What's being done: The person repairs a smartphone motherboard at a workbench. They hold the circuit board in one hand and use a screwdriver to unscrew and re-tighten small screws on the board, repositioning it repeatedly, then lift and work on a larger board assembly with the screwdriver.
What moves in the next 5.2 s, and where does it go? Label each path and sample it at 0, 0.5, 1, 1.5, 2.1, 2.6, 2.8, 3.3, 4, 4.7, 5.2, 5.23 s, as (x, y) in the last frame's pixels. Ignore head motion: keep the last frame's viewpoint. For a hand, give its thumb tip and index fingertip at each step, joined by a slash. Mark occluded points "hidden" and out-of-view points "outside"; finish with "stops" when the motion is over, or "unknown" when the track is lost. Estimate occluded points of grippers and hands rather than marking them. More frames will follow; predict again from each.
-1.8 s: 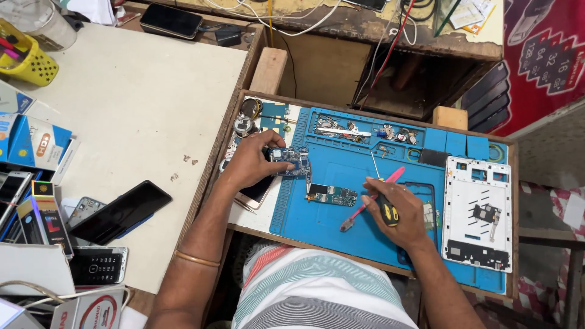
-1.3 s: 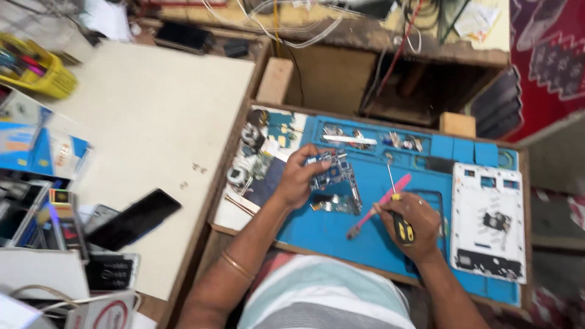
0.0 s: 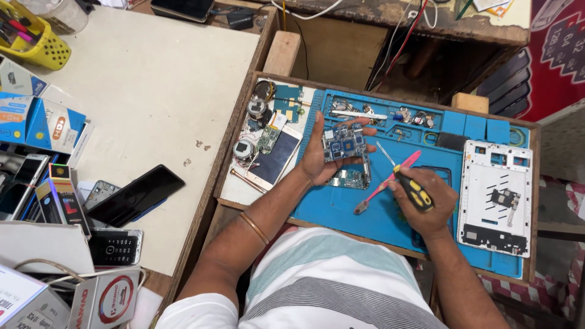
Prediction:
blue circuit board: (345, 143) (344, 147) (344, 149) (350, 156) (342, 144) (339, 140) (339, 140) (342, 146) (345, 147) (351, 147) (352, 153) (352, 153)
black and yellow screwdriver: (408, 183) (392, 181) (402, 175) (367, 187) (389, 186) (394, 184) (392, 184) (391, 183) (409, 180) (404, 181) (397, 184) (397, 185)
left hand: (314, 113)/(366, 118) (313, 116)/(368, 123) (311, 117)/(369, 128) (319, 123)/(377, 138) (308, 117)/(365, 122) (305, 116)/(360, 120) (306, 116)/(359, 120) (309, 118)/(365, 127) (310, 116)/(370, 129) (319, 115)/(376, 126) stops
right hand: (391, 183)/(404, 170) (380, 183)/(391, 168) (391, 176)/(400, 163) (357, 194)/(363, 177) (376, 186)/(383, 174) (379, 186)/(386, 174) (377, 188)/(385, 173) (379, 187)/(388, 169) (399, 181)/(405, 165) (393, 182)/(402, 167) (387, 186)/(396, 171) (387, 186)/(396, 171)

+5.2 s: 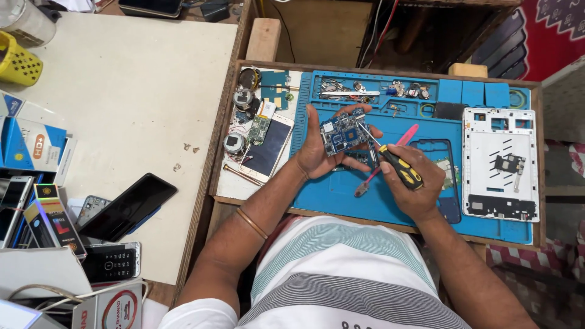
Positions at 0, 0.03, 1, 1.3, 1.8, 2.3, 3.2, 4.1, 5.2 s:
blue circuit board: (345, 133) (345, 133) (345, 88) (327, 67) (320, 72) (351, 125) (358, 146) (352, 153) (336, 148)
black and yellow screwdriver: (394, 161) (394, 161) (527, 154) (573, 184) (572, 191) (430, 166) (394, 182) (383, 192) (416, 171)
left hand: (304, 105)/(368, 106) (304, 105)/(369, 107) (348, 62)/(362, 67) (339, 33)/(342, 54) (327, 39)/(330, 60) (363, 158)/(356, 100) (362, 185)/(369, 117) (334, 188)/(367, 125) (289, 129)/(367, 127)
right hand: (384, 163)/(392, 147) (385, 164)/(392, 147) (503, 153)/(519, 139) (557, 185)/(567, 172) (563, 197)/(560, 189) (419, 172)/(426, 153) (382, 187)/(388, 169) (373, 197)/(374, 179) (406, 171)/(408, 157)

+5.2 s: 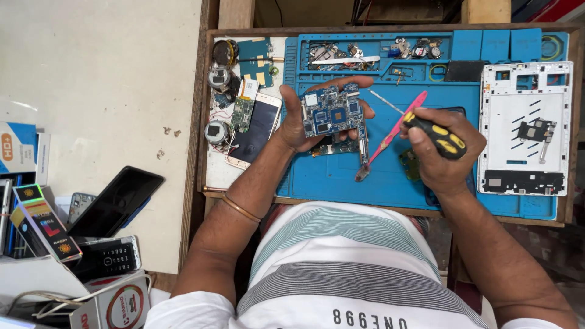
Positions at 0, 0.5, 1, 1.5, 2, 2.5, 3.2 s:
blue circuit board: (333, 111) (334, 103) (336, 96) (364, 76) (371, 78) stops
black and yellow screwdriver: (425, 129) (405, 144) (397, 129) (426, 114) (444, 105) (444, 105) (439, 106)
left hand: (275, 94)/(367, 81) (282, 76)/(370, 72) (281, 74)/(357, 56) (328, 73)/(338, 61) (335, 82)/(342, 66) stops
right hand: (414, 129)/(417, 113) (390, 145)/(399, 129) (381, 138)/(387, 119) (407, 115)/(420, 102) (427, 102)/(440, 92) (426, 104)/(439, 93) (423, 105)/(434, 94)

